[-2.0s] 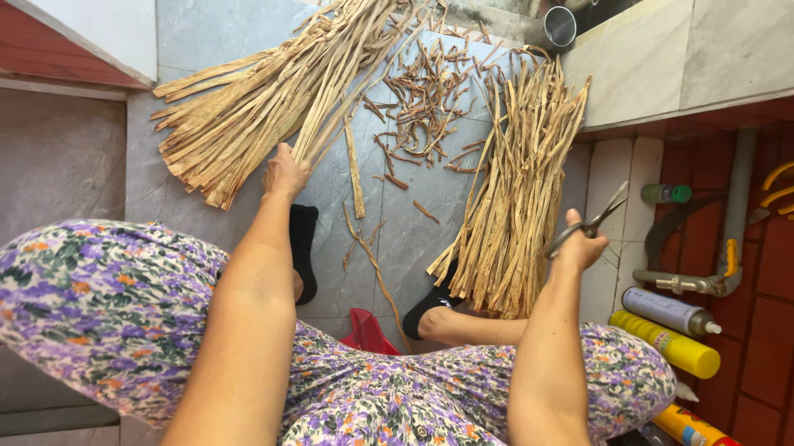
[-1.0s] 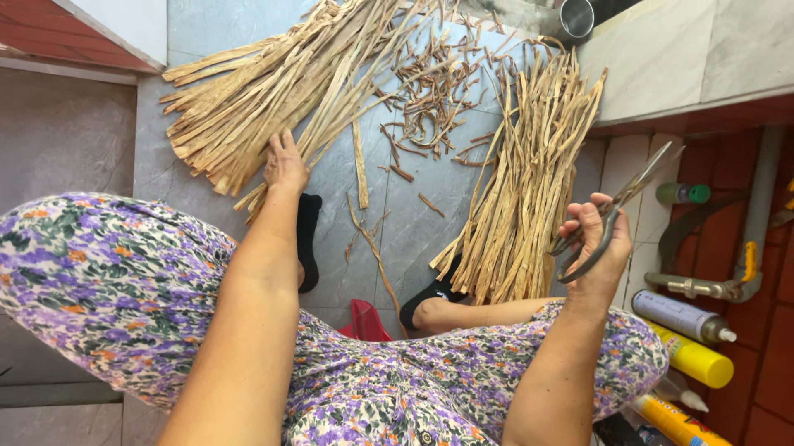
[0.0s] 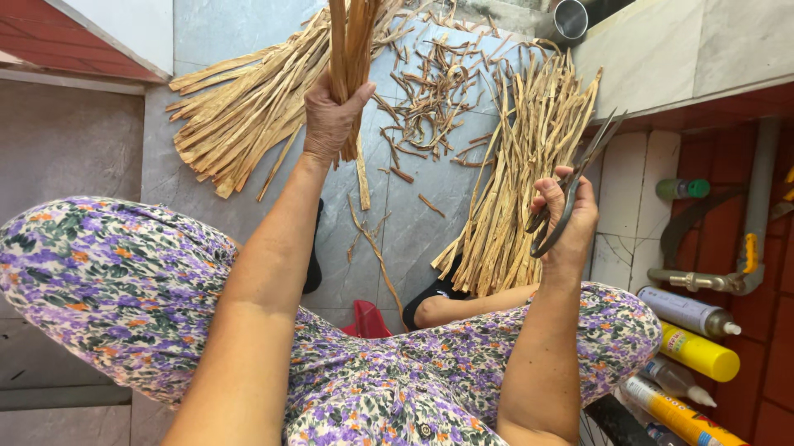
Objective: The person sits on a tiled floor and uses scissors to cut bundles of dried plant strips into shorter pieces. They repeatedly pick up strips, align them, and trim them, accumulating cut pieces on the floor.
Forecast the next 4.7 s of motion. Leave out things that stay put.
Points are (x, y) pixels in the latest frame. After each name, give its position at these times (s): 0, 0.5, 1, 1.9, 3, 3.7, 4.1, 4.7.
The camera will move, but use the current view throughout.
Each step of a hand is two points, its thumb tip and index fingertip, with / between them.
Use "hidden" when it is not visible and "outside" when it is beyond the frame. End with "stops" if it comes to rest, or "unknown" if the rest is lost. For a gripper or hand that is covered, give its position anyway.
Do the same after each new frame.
large metal scissors: (573, 181) (539, 194) (441, 198) (420, 232) (402, 113) (474, 170) (487, 162) (519, 158)
bundle of dried plant strips: (347, 68) (371, 110) (417, 126) (268, 117) (250, 129) (343, 133) (353, 135) (347, 139)
left hand: (368, 91)/(358, 77) (394, 126)/(390, 124) (438, 149)/(445, 147) (305, 17)/(317, 35) (290, 49)/(313, 61) (386, 122)/(409, 129) (392, 134)/(414, 141) (385, 134)/(403, 144)
right hand: (547, 178)/(560, 170) (515, 188)/(525, 179) (411, 227)/(427, 206) (395, 247)/(406, 228) (381, 91)/(382, 103) (473, 190)/(459, 163) (475, 179)/(468, 163) (511, 171)/(499, 157)

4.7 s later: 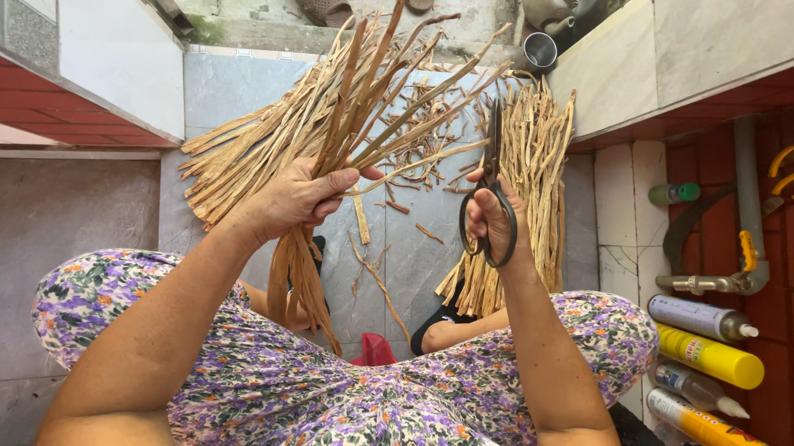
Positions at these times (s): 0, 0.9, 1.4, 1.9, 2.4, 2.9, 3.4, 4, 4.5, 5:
large metal scissors: (490, 178) (503, 183) (475, 192) (464, 208) (448, 212) (454, 206) (480, 198) (486, 183) (411, 215) (487, 211)
bundle of dried plant strips: (325, 180) (340, 187) (353, 203) (347, 196) (349, 198) (348, 196) (363, 218) (347, 191) (368, 165) (474, 177)
left hand: (356, 171)/(378, 178) (370, 197)/(386, 198) (381, 213)/(392, 215) (377, 203)/(388, 206) (382, 200)/(384, 217) (373, 188)/(369, 216) (394, 224)/(392, 229) (381, 186)/(371, 205) (393, 122)/(406, 143) (477, 61)/(475, 100)
right hand: (483, 191)/(473, 179) (482, 198)/(485, 182) (459, 207)/(457, 189) (442, 225)/(448, 199) (422, 231)/(439, 196) (430, 229)/(443, 201) (453, 215)/(467, 182) (455, 210)/(471, 175) (375, 258)/(408, 187) (440, 242)/(437, 212)

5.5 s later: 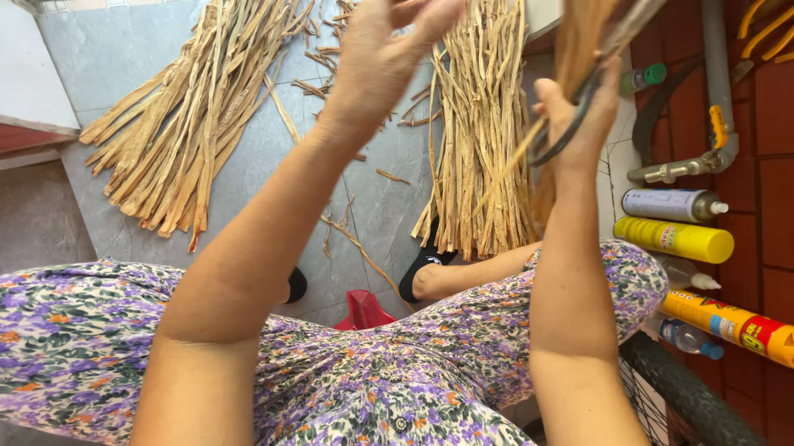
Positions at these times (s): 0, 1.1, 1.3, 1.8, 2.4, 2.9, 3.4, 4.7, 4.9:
large metal scissors: (595, 74) (537, 144) (559, 127) (611, 102) (576, 123) (539, 118) (523, 128) (467, 141) (474, 133)
bundle of dried plant strips: hidden (225, 104) (232, 123) (227, 108) (208, 113) (236, 85) (271, 100) (304, 120) (283, 117)
left hand: (443, 14)/(443, 7) (219, 148)/(193, 137) (219, 156)/(206, 152) (230, 144)/(227, 142) (226, 116)/(225, 95) (274, 113)/(265, 108) (293, 104)/(285, 93) (287, 155)/(292, 137) (275, 147)/(276, 133)
right hand: (539, 87)/(574, 57) (515, 129)/(547, 141) (540, 109)/(563, 121) (580, 97)/(601, 93) (566, 116)/(559, 107) (527, 114)/(522, 106) (502, 122)/(504, 110) (435, 155)/(453, 126) (441, 154)/(455, 130)

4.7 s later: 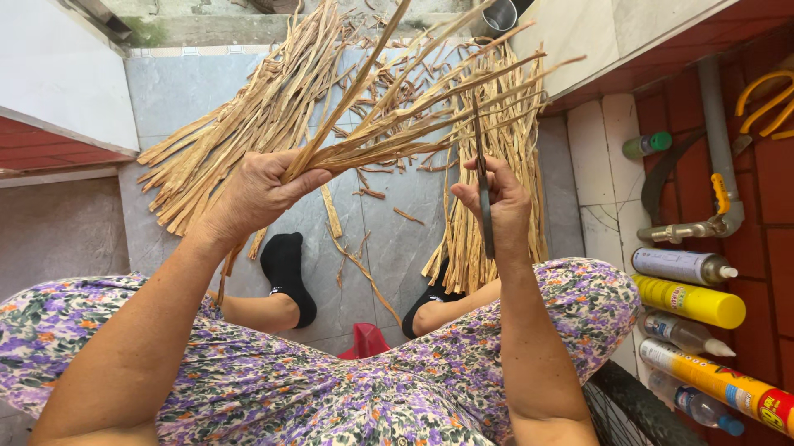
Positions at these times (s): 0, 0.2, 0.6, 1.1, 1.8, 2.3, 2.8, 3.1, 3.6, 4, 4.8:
large metal scissors: (481, 176) (487, 169) (475, 175) (496, 166) (505, 162) (490, 163) (463, 170) (464, 167) (457, 158) (465, 161) (473, 150)
bundle of dried plant strips: (341, 149) (324, 145) (334, 156) (316, 147) (301, 143) (288, 149) (263, 135) (259, 143) (273, 163) (279, 171) (286, 193)
left hand: (325, 175)/(330, 161) (315, 168)/(317, 158) (316, 181)/(318, 165) (297, 172)/(299, 158) (272, 169)/(275, 152) (257, 175)/(262, 157) (231, 166)/(235, 148) (219, 169)/(227, 163) (231, 187)/(237, 188) (233, 194)/(243, 193) (256, 215)/(262, 222)
right hand: (452, 186)/(469, 163) (457, 186)/(471, 166) (452, 186)/(461, 160) (471, 179)/(475, 165) (480, 171)/(481, 164) (473, 169)/(473, 165) (459, 177)/(447, 172) (454, 174)/(447, 173) (456, 173)/(438, 157) (463, 161)/(442, 157) (472, 151)/(455, 152)

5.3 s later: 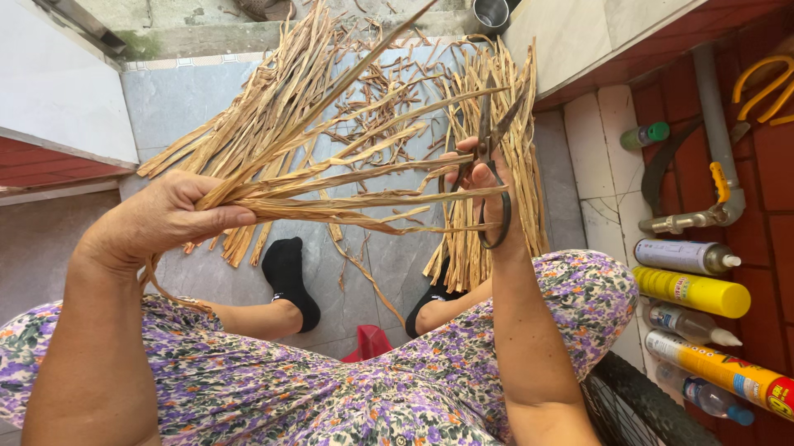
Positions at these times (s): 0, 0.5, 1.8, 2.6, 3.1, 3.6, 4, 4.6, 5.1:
large metal scissors: (485, 155) (485, 160) (481, 149) (637, 168) (772, 289) (749, 258) (647, 205) (545, 147) (535, 148)
bundle of dried plant strips: (279, 196) (282, 197) (280, 221) (229, 138) (498, 143) (500, 164) hidden hidden hidden
left hand: (248, 218)/(253, 225) (250, 221)/(259, 222) (276, 238)/(277, 226) (258, 83)/(257, 78) (520, 109)/(509, 96) (498, 229)/(494, 187) (457, 211)/(453, 187) (288, 211)/(265, 192) (279, 196)/(271, 183)
right hand: (485, 169)/(466, 148) (473, 167)/(467, 163) (472, 152)/(464, 142) (637, 187)/(618, 160) outside/(779, 265) (787, 296)/(731, 248) (668, 217)/(635, 198) (527, 156)/(526, 154) (519, 152)/(522, 147)

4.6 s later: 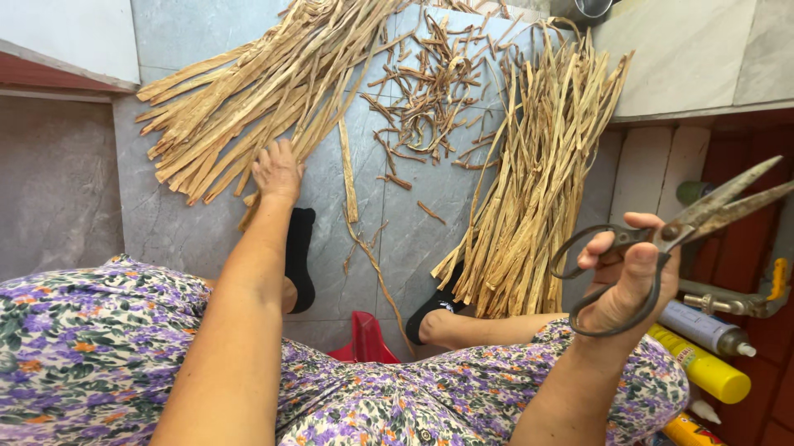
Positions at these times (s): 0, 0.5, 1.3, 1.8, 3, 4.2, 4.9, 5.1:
large metal scissors: (670, 238) (654, 232) (655, 241) (653, 247) (627, 223) (460, 231) (403, 291) (438, 244)
bundle of dried plant strips: (316, 99) (325, 105) (323, 92) (312, 89) (336, 54) (425, 147) (314, 128) (290, 111)
left hand: (304, 167)/(283, 141) (300, 152)/(293, 136) (301, 153)/(297, 141) (323, 143)/(313, 129) (356, 92)/(343, 82) (452, 189)/(470, 184) (334, 84)/(354, 85) (330, 92)/(348, 86)
right hand: (650, 250)/(632, 226) (639, 237)/(629, 215) (642, 245)/(630, 222) (636, 246)/(626, 228) (611, 229)/(602, 207) (422, 250)/(459, 209) (376, 291)/(387, 262) (411, 261)/(431, 230)

